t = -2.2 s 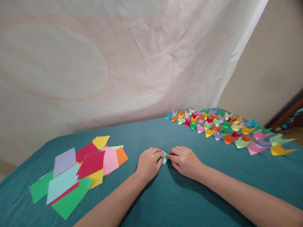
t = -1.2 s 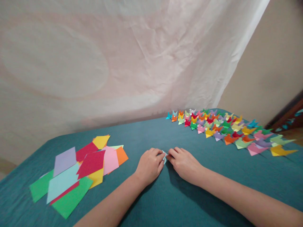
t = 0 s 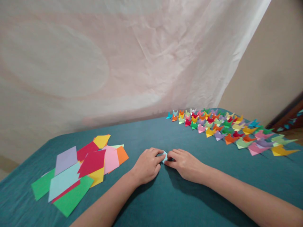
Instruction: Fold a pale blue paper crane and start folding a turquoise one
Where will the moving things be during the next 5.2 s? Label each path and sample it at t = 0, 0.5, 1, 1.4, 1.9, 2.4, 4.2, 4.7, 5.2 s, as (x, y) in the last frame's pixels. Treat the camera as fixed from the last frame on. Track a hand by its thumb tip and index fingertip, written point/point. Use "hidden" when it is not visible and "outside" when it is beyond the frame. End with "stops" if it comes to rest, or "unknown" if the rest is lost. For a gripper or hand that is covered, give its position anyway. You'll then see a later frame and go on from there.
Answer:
right hand: (171, 166)/(164, 164) (174, 157)/(167, 158) (171, 157)/(165, 157) (168, 162)/(164, 163) (168, 167)/(164, 168) (173, 155)/(164, 157) (171, 162)/(166, 161) (173, 163)/(166, 161) (176, 164)/(167, 162)

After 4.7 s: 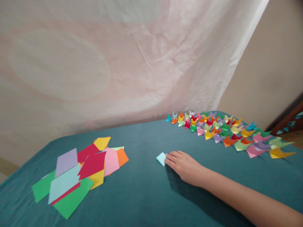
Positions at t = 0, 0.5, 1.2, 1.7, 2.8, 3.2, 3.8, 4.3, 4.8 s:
right hand: (173, 165)/(166, 163) (176, 165)/(167, 164) (174, 162)/(166, 162) (174, 162)/(166, 162) (164, 157)/(161, 157) (165, 155)/(161, 156) (164, 155)/(161, 156) stops

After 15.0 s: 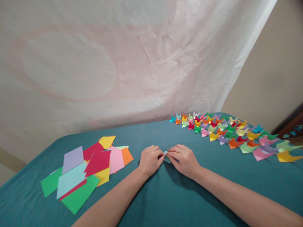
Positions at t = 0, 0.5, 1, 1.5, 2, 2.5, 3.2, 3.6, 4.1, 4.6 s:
left hand: (164, 156)/(164, 157) (165, 156)/(167, 155) (164, 157)/(166, 155) (164, 156)/(165, 155) (164, 156)/(165, 156) (161, 156)/(164, 154) (159, 158)/(165, 156) stops

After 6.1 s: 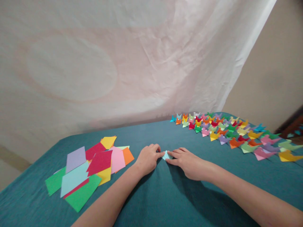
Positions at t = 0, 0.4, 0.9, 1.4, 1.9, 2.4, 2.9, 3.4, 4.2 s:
left hand: (159, 156)/(165, 155) (160, 157)/(166, 155) (161, 158)/(166, 155) (165, 163)/(171, 161) (165, 165)/(172, 163) (162, 158)/(167, 155) (164, 159)/(167, 149) (165, 158)/(165, 147) (164, 156)/(167, 155)
right hand: (181, 167)/(166, 162) (186, 166)/(168, 166) (186, 165)/(167, 165) (189, 162)/(171, 169) (178, 154)/(169, 154) (169, 160)/(172, 154) (169, 160)/(171, 153) (169, 160)/(170, 153) (171, 155)/(170, 155)

